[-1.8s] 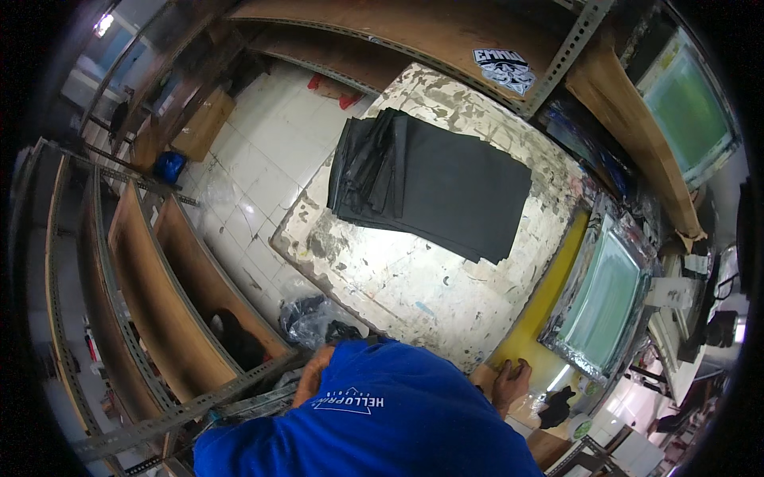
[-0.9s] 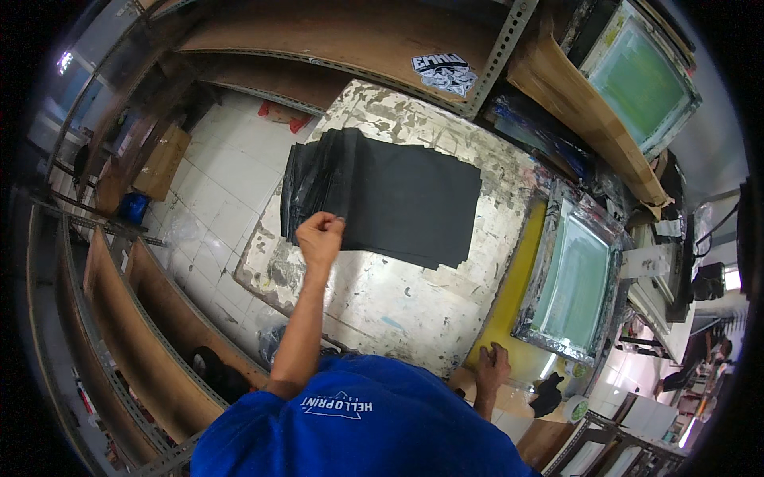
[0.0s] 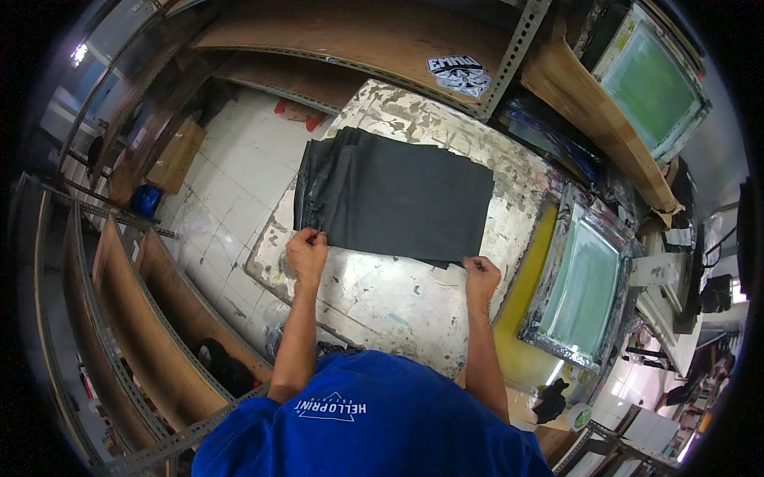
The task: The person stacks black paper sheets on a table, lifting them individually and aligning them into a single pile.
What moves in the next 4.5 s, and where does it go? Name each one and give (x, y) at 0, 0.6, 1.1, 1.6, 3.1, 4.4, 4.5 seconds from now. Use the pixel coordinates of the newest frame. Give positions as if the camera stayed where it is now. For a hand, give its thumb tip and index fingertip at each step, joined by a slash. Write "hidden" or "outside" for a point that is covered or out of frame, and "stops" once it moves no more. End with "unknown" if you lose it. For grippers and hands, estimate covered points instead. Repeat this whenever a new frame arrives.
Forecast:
black sheet: (406, 200) (433, 208) (446, 212) (449, 210) (449, 210) hidden hidden
black sheet: hidden hidden (368, 186) (368, 186) (361, 127) (453, 211) (450, 210)
left hand: (321, 236)/(317, 235) (367, 223)/(363, 222) (355, 209)/(342, 203) (353, 209)/(343, 200) (355, 85)/(344, 47) (382, 214)/(374, 198) (384, 221)/(379, 206)
right hand: (467, 260)/(469, 260) (502, 275)/(503, 276) (502, 276)/(512, 276) (496, 277)/(506, 274) (407, 258)/(400, 257) (510, 250)/(514, 249) (509, 255)/(514, 251)

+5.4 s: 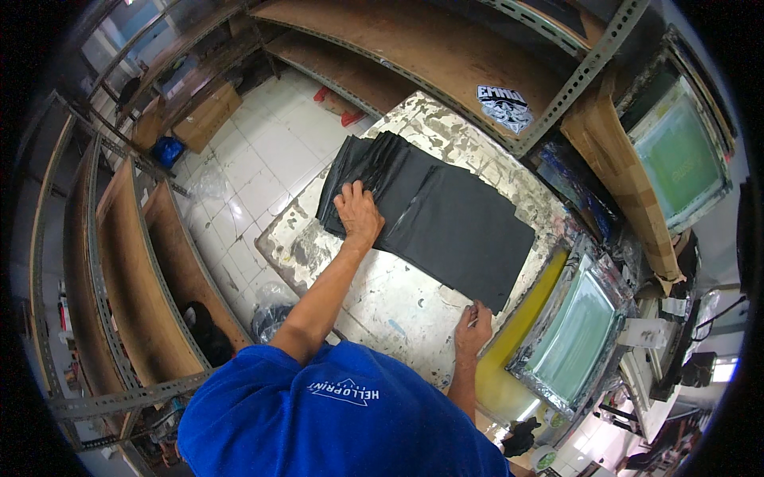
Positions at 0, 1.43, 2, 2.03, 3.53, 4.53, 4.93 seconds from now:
thin bunch of black sheets: hidden (401, 195) (401, 195) (402, 194) (399, 195) (441, 276) (443, 295)
left hand: (374, 211)/(369, 198) (386, 201)/(379, 187) (381, 195)/(373, 186) (381, 196)/(373, 187) (318, 202)/(321, 164) (357, 266)/(352, 252) (370, 268)/(366, 258)
right hand: (470, 310)/(476, 301) (476, 306)/(492, 297) (475, 306)/(491, 296) (475, 305)/(491, 296) (467, 286)/(463, 266) (486, 330)/(496, 322) (480, 332)/(492, 322)

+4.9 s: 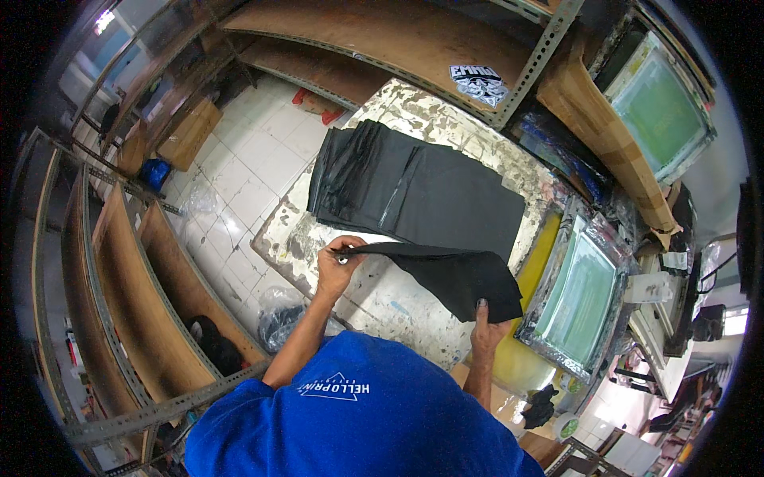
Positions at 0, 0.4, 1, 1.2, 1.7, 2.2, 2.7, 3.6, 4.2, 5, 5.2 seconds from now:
black rag: (540, 407) (540, 407) (540, 407) (540, 407) (540, 407) (540, 407) (543, 410) (514, 273) (505, 243) (506, 257) (504, 280)
thin bunch of black sheets: (442, 272) (459, 225) (461, 213) stops
left hand: (366, 252)/(361, 243) (408, 191)/(397, 178) (408, 181)/(401, 158) (371, 169)/(360, 150) (353, 172)/(343, 153) (357, 174)/(346, 158) (399, 252)/(398, 229) (416, 266)/(407, 237) stops
right hand: (483, 303)/(493, 291) (530, 246)/(533, 239) (512, 243)/(529, 230) (478, 266)/(489, 252) (438, 298)/(445, 285) (436, 298)/(443, 284) (540, 375)/(554, 376) (511, 283)/(530, 268) (510, 258)/(514, 239) (502, 276)/(509, 257) (502, 294)/(511, 279)

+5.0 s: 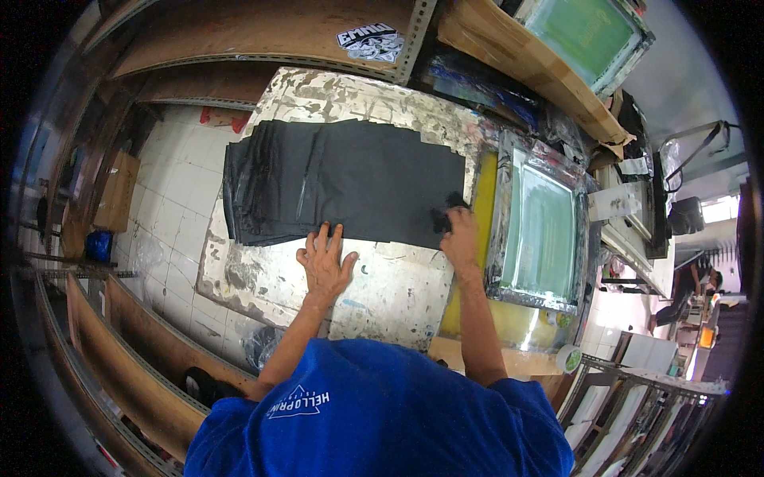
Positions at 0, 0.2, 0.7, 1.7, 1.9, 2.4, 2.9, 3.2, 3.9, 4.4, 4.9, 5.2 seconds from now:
black rag: (448, 215) (452, 240) (532, 327) (523, 332) stops
thin bunch of black sheets: (382, 184) (382, 184) (382, 184) (382, 184) (382, 184) (382, 184) (382, 184) (382, 184) (382, 184) (423, 206) (427, 238) (396, 253)
thick bundle of black sheets: hidden hidden hidden (290, 173) (290, 173) (295, 164) (285, 141) (251, 109) (232, 161) (259, 255) (274, 270) (276, 269)
left hand: (356, 254)/(339, 228) (355, 253)/(339, 228) (344, 253)/(331, 231) (271, 194)/(252, 175) (275, 189)/(256, 169) (280, 176)/(265, 166) (261, 145)/(253, 130) (226, 112)/(221, 90) (160, 157)/(170, 126) (218, 289)/(215, 269) (230, 311)/(222, 299) (234, 310)/(221, 298)
right hand: (450, 235)/(451, 214) (455, 254)/(460, 236) (524, 335)/(545, 319) (456, 323)/(462, 303) (453, 320)/(459, 299) (451, 319)/(457, 301) (451, 316)/(457, 299) (449, 313)/(455, 295) (368, 201)/(333, 198) (432, 251)/(434, 234) (458, 270)/(450, 243) (415, 281)/(401, 239)

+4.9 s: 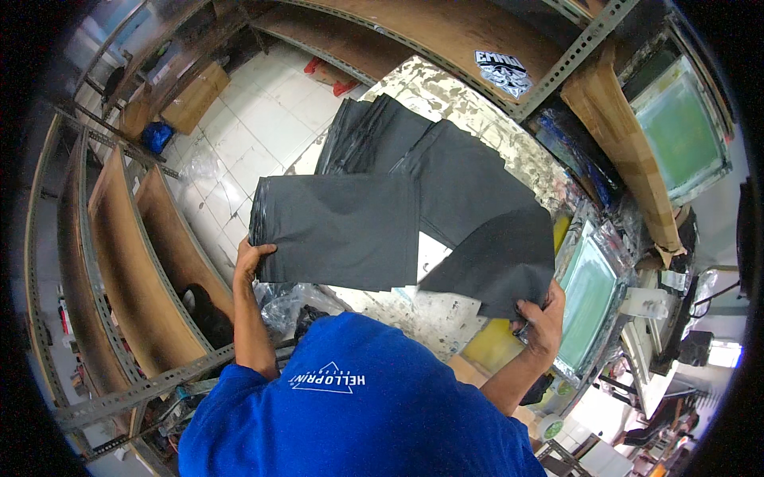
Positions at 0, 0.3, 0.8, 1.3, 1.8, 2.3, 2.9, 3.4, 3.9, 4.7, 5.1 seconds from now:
thin bunch of black sheets: (499, 262) (471, 263) (390, 193) (381, 245) (388, 248) (391, 235) (342, 236) hidden hidden hidden hidden
thick bundle of black sheets: (337, 230) (339, 230) (317, 233) (309, 228) (310, 239) (323, 238) (335, 236) (318, 240) (385, 176) (384, 256) (386, 250)
left hand: (275, 248)/(271, 233) (279, 249)/(270, 233) (284, 251)/(271, 237) (284, 250)/(260, 237) (287, 250)/(266, 238) (291, 253)/(272, 242) (277, 245)/(279, 246) (288, 241)/(294, 222) (264, 169)/(307, 128) (335, 259)/(310, 247) (336, 257)/(324, 248)
right hand: (520, 298)/(521, 273) (487, 291)/(490, 251) (441, 271)/(472, 201) (447, 293)/(445, 252) (373, 320)/(357, 277) (381, 279)/(377, 269) (306, 300)/(289, 283) (398, 271)/(400, 250) (432, 236)/(397, 226) (437, 270)/(451, 258) (446, 268)/(448, 259)

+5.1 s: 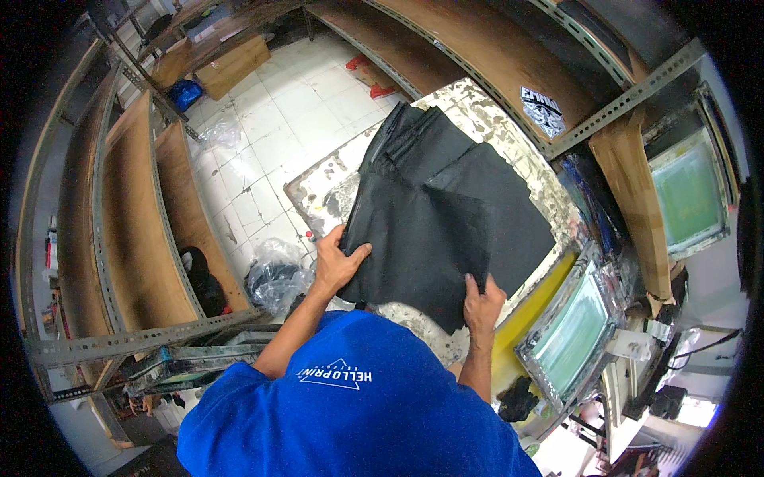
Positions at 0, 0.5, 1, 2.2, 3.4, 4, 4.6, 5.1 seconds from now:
thick bundle of black sheets: (418, 248) (409, 233) (438, 240) (499, 223) (495, 217) stops
bundle of black sheets: (427, 145) (427, 145) (427, 145) (427, 145) (427, 145) (428, 152) (435, 147) (434, 108)
left hand: (368, 246)/(356, 235) (364, 247)/(350, 230) (377, 249)/(363, 221) (473, 185)/(466, 153) (433, 173)/(428, 142) (417, 150)/(403, 129) (423, 150)/(411, 131) (420, 83)/(418, 66)
right hand: (470, 275)/(473, 267) (473, 289)/(486, 275) (474, 287)/(492, 278) (536, 255)/(544, 246) (488, 293)/(516, 267) (471, 291)/(495, 271) (478, 291)/(502, 274) (477, 289)/(502, 273)

